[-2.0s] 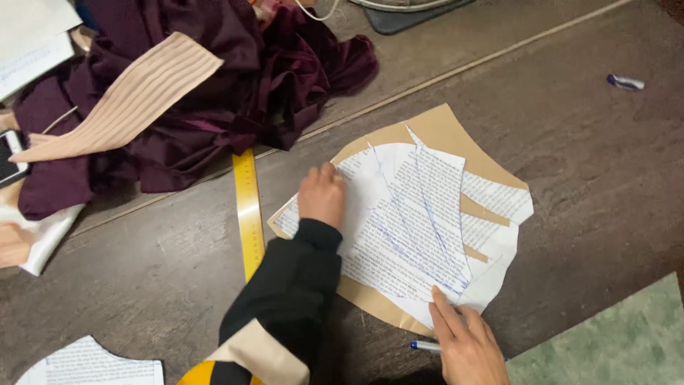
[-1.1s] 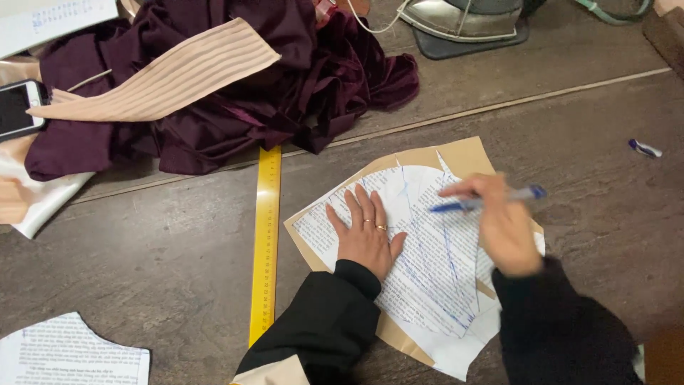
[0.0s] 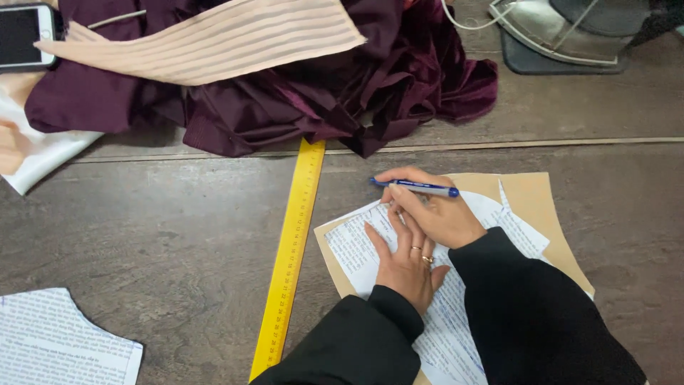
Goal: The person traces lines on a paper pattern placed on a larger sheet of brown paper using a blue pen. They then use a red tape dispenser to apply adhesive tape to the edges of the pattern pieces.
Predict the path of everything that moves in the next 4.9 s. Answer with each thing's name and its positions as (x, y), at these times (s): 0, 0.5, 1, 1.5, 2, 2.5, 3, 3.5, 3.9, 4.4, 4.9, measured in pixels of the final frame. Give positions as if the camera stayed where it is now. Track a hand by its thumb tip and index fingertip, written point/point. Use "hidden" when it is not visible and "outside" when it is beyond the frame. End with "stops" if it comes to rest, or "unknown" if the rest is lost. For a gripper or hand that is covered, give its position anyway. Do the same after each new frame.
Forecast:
blue and silver pen: (417, 187) (375, 196) (387, 196) (399, 196) (398, 196) (399, 199) (403, 192) (413, 189) (412, 190) (413, 187) (404, 190)
left hand: (451, 269)/(426, 222) (445, 272)/(437, 232) (446, 274)/(438, 233) (443, 271)/(432, 224) (444, 270)/(434, 223) (445, 270)/(435, 226) (444, 271)/(430, 221) (444, 270)/(424, 224) (445, 270)/(430, 222) (444, 267)/(422, 225) (444, 265)/(427, 220)
right hand: (394, 189)/(378, 180) (367, 203)/(357, 207) (378, 208)/(357, 191) (376, 206)/(371, 203) (376, 206)/(368, 203) (375, 206)/(368, 206) (380, 202)/(371, 202) (390, 196)/(380, 199) (387, 198)/(380, 198) (392, 193)/(384, 194) (384, 197)/(376, 197)

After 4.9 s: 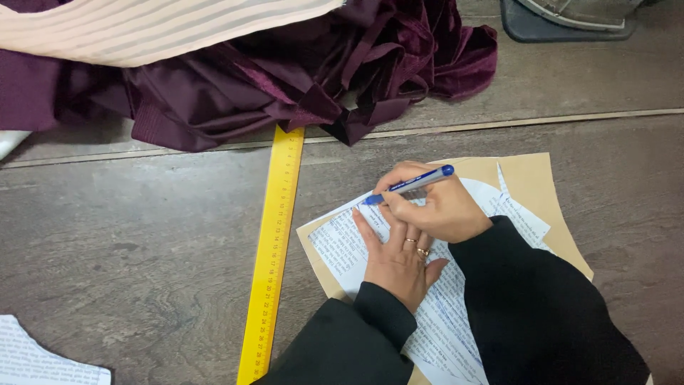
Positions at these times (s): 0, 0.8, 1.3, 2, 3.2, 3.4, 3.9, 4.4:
blue and silver pen: (408, 185) (443, 168) (453, 168) (504, 203) outside outside outside (559, 382)
left hand: (449, 260)/(430, 212) (449, 258)/(420, 208) (449, 258)/(419, 208) (451, 260)/(422, 209) (457, 267)/(420, 208) (453, 266)/(419, 213) (449, 322)/(430, 221) (454, 328)/(434, 222)
right hand: (385, 193)/(375, 193) (416, 175)/(407, 175) (426, 172)/(417, 172) (474, 190)/(459, 175) outside outside outside outside

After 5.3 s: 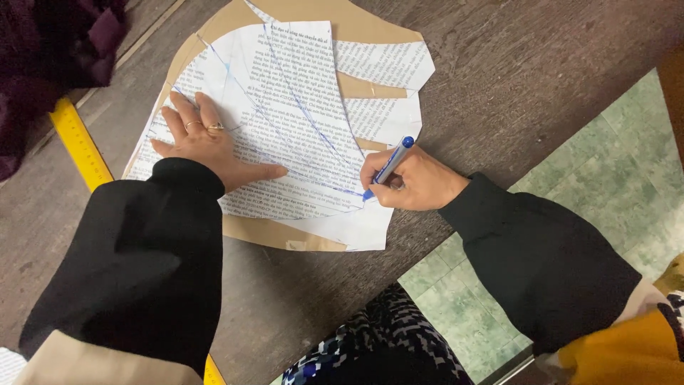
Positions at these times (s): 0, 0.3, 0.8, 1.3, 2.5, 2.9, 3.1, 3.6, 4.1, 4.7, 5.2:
blue and silver pen: (388, 168) (387, 168) (309, 133) (244, 131) (437, 147) (409, 218) (402, 219) (403, 224) (388, 220) (394, 208) (121, 111)
white printed paper pattern piece with blue lines: (265, 134) (265, 134) (265, 134) (265, 134) (265, 134) (265, 134) (265, 134) (265, 134) (265, 134) (259, 141) (235, 147)
left hand: (286, 179)/(199, 99) (287, 182)/(197, 100) (282, 182)/(196, 101) (270, 182)/(192, 115) (245, 191)/(188, 132) (242, 191)/(185, 134) (242, 191)/(178, 140) (236, 192)/(176, 141) (245, 183)/(180, 134) stops
right hand: (374, 186)/(369, 192) (373, 187)/(367, 193) (292, 138)/(262, 135) (233, 153)/(211, 134) (396, 119)/(373, 132) (379, 221)/(371, 223) (373, 222)/(364, 220) (376, 220)/(368, 222) (358, 212)/(352, 224) (358, 210)/(367, 219) (124, 119)/(114, 110)

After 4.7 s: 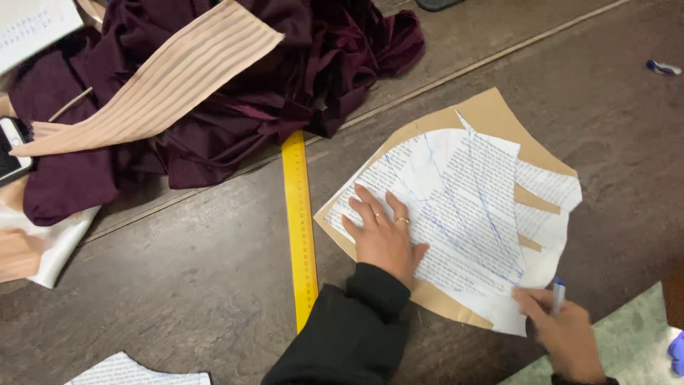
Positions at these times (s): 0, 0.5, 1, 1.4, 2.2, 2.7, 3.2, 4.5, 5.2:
blue and silver pen: (558, 299) (370, 165) (361, 162) (357, 163) (351, 164) (504, 172) (581, 276) (542, 281) (534, 282)
white printed paper pattern piece with blue lines: (438, 212) (426, 211) (418, 207) (418, 206) (418, 206) (434, 207) (435, 207) (448, 208) (446, 213)
left hand: (427, 245)/(390, 195) (419, 240)/(385, 191) (394, 220)/(384, 194) (398, 220)/(385, 194) (394, 218)/(383, 194) (395, 241)/(381, 202) (393, 241)/(376, 202) (381, 216)/(371, 190) (392, 222)/(381, 196)
right hand: (519, 293)/(516, 301) (369, 172)/(360, 162) (357, 171)/(356, 161) (357, 174)/(348, 161) (347, 173)/(353, 167) (479, 174)/(478, 172) (553, 263)/(546, 271) (523, 291)/(541, 303) (518, 295)/(528, 299)

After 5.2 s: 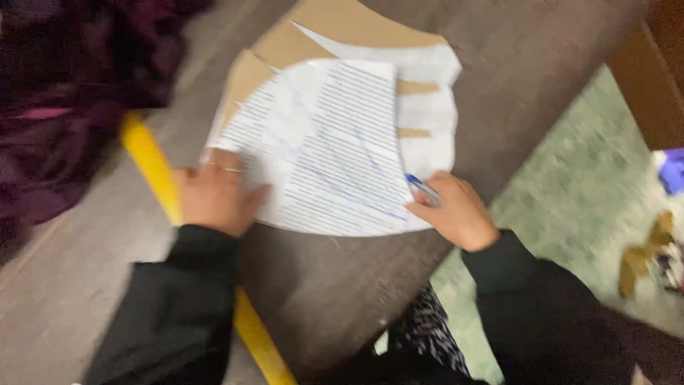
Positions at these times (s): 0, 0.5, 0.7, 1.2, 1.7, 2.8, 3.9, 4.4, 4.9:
blue and silver pen: (422, 188) (425, 189) (430, 189) (456, 128) (216, 150) (209, 159) (198, 158) (194, 112) (175, 130)
white printed paper pattern piece with blue lines: (318, 155) (338, 159) (344, 162) (338, 159) (331, 144) (308, 149) (319, 147) (321, 161) (321, 161)
left hand: (265, 187)/(238, 167) (281, 173)/(241, 161) (275, 172)/(233, 152) (301, 190)/(231, 150) (283, 193)/(221, 154) (153, 176)/(153, 178) (243, 191)/(209, 167) (257, 185)/(234, 157) (256, 182)/(238, 156)
right hand: (410, 207)/(424, 207) (406, 205)/(421, 208) (410, 202)/(426, 209) (428, 103)/(416, 148) (199, 150)/(192, 151) (199, 165)/(186, 158) (183, 160)/(175, 158) (177, 128)/(183, 132) (157, 147)/(169, 153)

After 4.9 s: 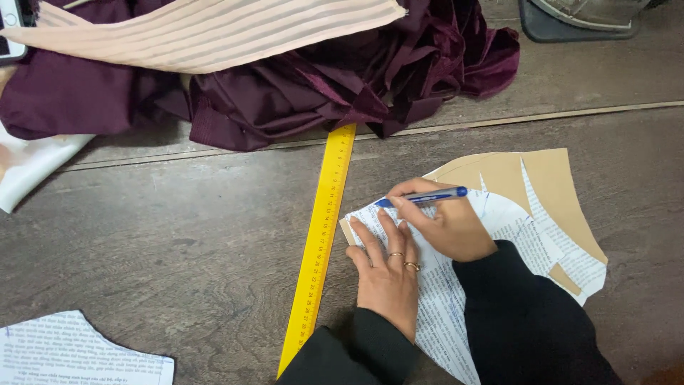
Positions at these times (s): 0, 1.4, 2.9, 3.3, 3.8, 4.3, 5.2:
blue and silver pen: (422, 198) (395, 201) (558, 376) (563, 382) outside outside outside
white printed paper pattern piece with blue lines: (449, 269) (449, 269) (449, 269) (459, 279) (553, 260) outside outside
left hand: (411, 264)/(407, 226) (413, 267)/(407, 226) (408, 310)/(403, 235) (406, 307)/(403, 232) (382, 316)/(371, 284) (271, 308)/(248, 278) (299, 316)/(277, 296)
right hand: (395, 198)/(390, 202) (368, 206)/(366, 207) (531, 366)/(540, 356) (537, 368)/(544, 361) (622, 361)/(634, 361) outside outside/(668, 272)

